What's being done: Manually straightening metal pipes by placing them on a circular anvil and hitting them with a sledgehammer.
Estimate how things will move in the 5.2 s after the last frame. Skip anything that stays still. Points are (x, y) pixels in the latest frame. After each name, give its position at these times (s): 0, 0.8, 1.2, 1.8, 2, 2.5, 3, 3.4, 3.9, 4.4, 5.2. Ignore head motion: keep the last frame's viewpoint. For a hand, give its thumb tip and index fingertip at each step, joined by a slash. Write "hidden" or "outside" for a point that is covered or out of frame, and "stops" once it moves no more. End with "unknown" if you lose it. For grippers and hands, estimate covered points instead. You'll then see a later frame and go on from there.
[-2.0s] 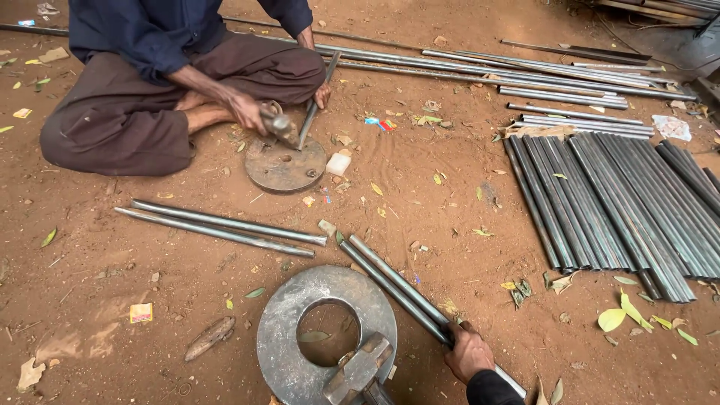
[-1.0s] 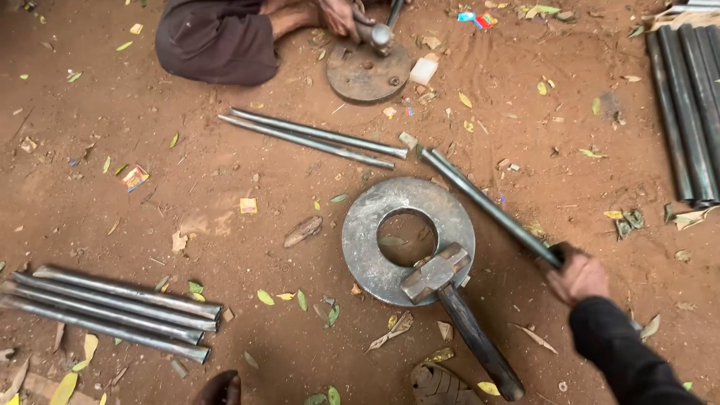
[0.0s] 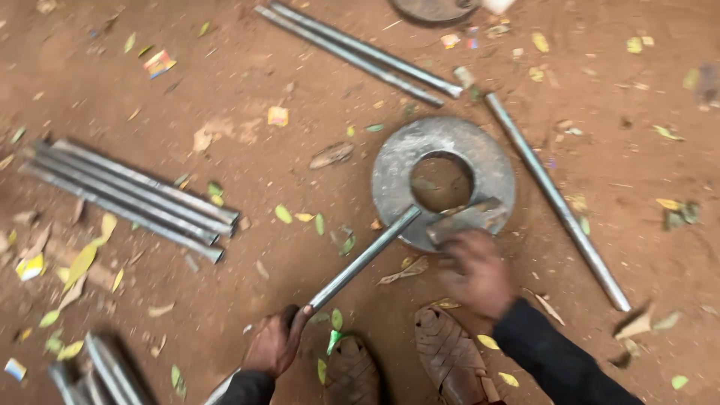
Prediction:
steel pipe: (317, 301) (309, 308) (310, 302) (309, 296) (303, 300) (301, 297) (299, 294) (299, 288) (297, 291) (298, 294) (290, 289)
sledgehammer: (470, 233) (484, 237) (552, 165) (465, 203) (450, 224) (512, 179) (449, 212) (467, 203) (524, 117) (428, 201) (455, 161)
left hand: (308, 307)/(300, 316) (311, 308)/(296, 323) (310, 304)/(296, 314) (308, 301)/(294, 309) (304, 301)/(289, 310) (299, 304)/(283, 309) (299, 300)/(284, 306) stops
right hand: (439, 273)/(438, 253) (479, 268)/(477, 257) (473, 210)/(482, 198) (447, 232)/(454, 206) (448, 256)/(455, 229) (499, 168)/(500, 179) (444, 244)/(446, 213) (456, 224)/(467, 199) (487, 176)/(493, 178) (434, 239)/(440, 228) (452, 219)/(459, 208)

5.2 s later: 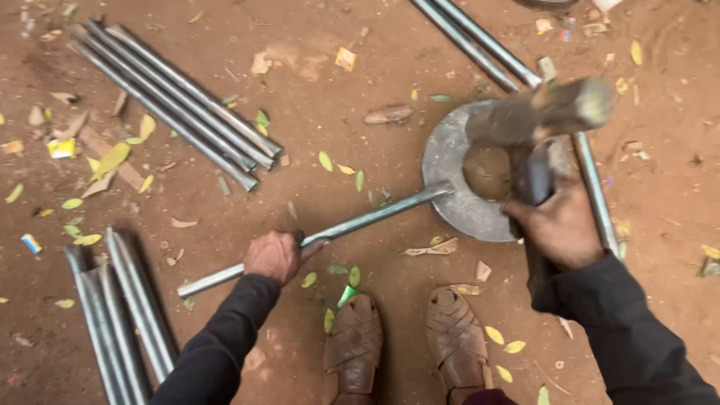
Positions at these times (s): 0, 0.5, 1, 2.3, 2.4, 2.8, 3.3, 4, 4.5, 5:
steel pipe: (317, 239) (321, 241) (320, 251) (318, 252) (316, 251) (321, 252) (319, 252) (232, 211) (374, 246) (358, 265)
sledgehammer: (532, 158) (499, 204) (502, 235) (529, 196) (492, 215) (580, 171) (508, 236) (521, 249) stops
left hand: (326, 246)/(303, 249) (324, 248)/(298, 255) (315, 257)/(298, 245) (328, 258)/(300, 263) (329, 260)/(301, 262) (332, 257)/(303, 261) (324, 259)/(298, 261) (275, 238)/(274, 240) (386, 267)/(373, 283) (353, 269)/(327, 275)
right hand: (508, 215)/(517, 207) (487, 247)/(494, 246) (494, 269)/(508, 251) (501, 227)/(511, 225) (487, 246)/(496, 240) (532, 223)/(539, 212) (493, 269)/(499, 265) (512, 240)/(534, 217) (427, 252)/(427, 221) (414, 270)/(408, 241)

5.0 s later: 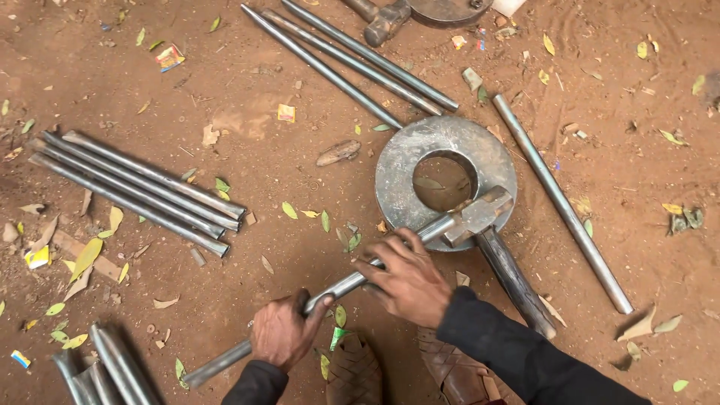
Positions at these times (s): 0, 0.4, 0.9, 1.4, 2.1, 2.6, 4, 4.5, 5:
steel pipe: (328, 295) (272, 318) (255, 324) (263, 321) (268, 321) (271, 329) (299, 280) (314, 254) (308, 255)
sledgehammer: (491, 242) (488, 248) (504, 236) (485, 243) (487, 235) (450, 253) (470, 272) (491, 231) (485, 231)
left hand: (327, 300)/(306, 312) (282, 319)/(260, 329) (273, 324)/(247, 331) (278, 325)/(251, 329) (281, 330)/(251, 332) (282, 335)/(249, 339) (318, 270)/(294, 287) (316, 255)/(296, 274) (308, 253)/(292, 275)
right hand: (380, 286)/(366, 260) (481, 266)/(499, 254) (487, 268)/(497, 248) (471, 282)/(482, 256) (473, 276)/(483, 248) (455, 291)/(462, 256) (461, 303)/(469, 298) (507, 240)/(501, 243) (516, 245)/(510, 242)

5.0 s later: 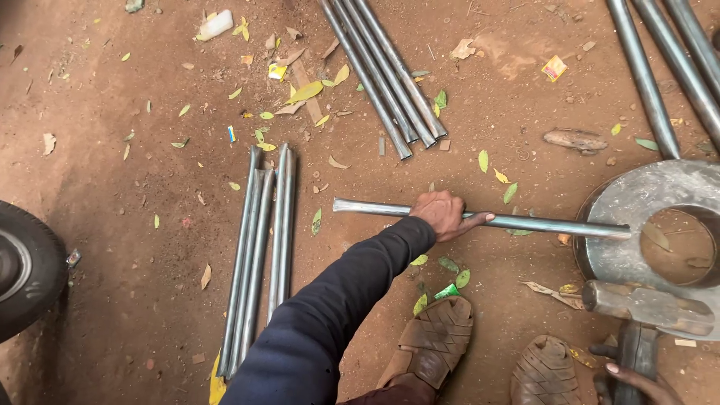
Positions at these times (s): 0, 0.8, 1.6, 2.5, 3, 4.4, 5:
steel pipe: (481, 218) (460, 219) (453, 220) (449, 217) (450, 221) (458, 221) (469, 215)
sledgehammer: (639, 341) outside outside (657, 287) outside (663, 326) (687, 310)
left hand: (489, 218)/(449, 222) (485, 225)/(446, 220) (479, 227)/(440, 221) (479, 232)/(438, 226) (482, 230)/(440, 225) (478, 231)/(437, 225) (484, 221)/(443, 219)
right hand: (674, 384)/(664, 374) outside outside (665, 304)/outside outside (622, 353)/(650, 357) (649, 337)/(673, 352)

